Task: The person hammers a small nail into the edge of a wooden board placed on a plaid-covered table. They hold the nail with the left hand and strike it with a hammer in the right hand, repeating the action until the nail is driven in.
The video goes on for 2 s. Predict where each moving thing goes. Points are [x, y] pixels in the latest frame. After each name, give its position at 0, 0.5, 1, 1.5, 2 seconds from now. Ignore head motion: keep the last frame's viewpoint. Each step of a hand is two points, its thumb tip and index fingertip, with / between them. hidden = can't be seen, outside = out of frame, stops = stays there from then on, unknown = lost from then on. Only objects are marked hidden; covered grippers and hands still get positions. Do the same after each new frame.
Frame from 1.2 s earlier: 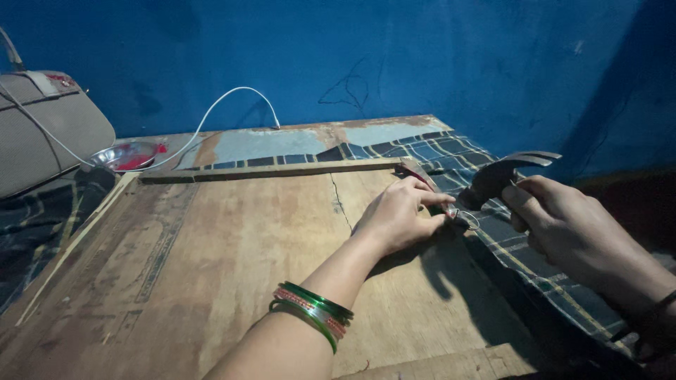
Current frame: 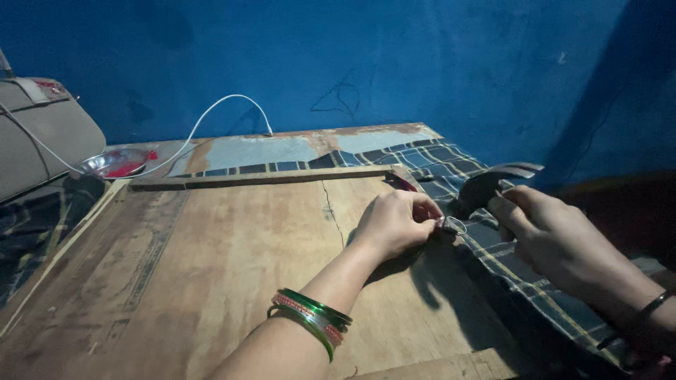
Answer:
claw hammer: [489, 188] [475, 200] [475, 200] [480, 194] [480, 195]
right hand: [496, 201]/[506, 229] [486, 214]/[496, 241] [487, 213]/[494, 235] [488, 208]/[499, 235] [491, 213]/[501, 241]

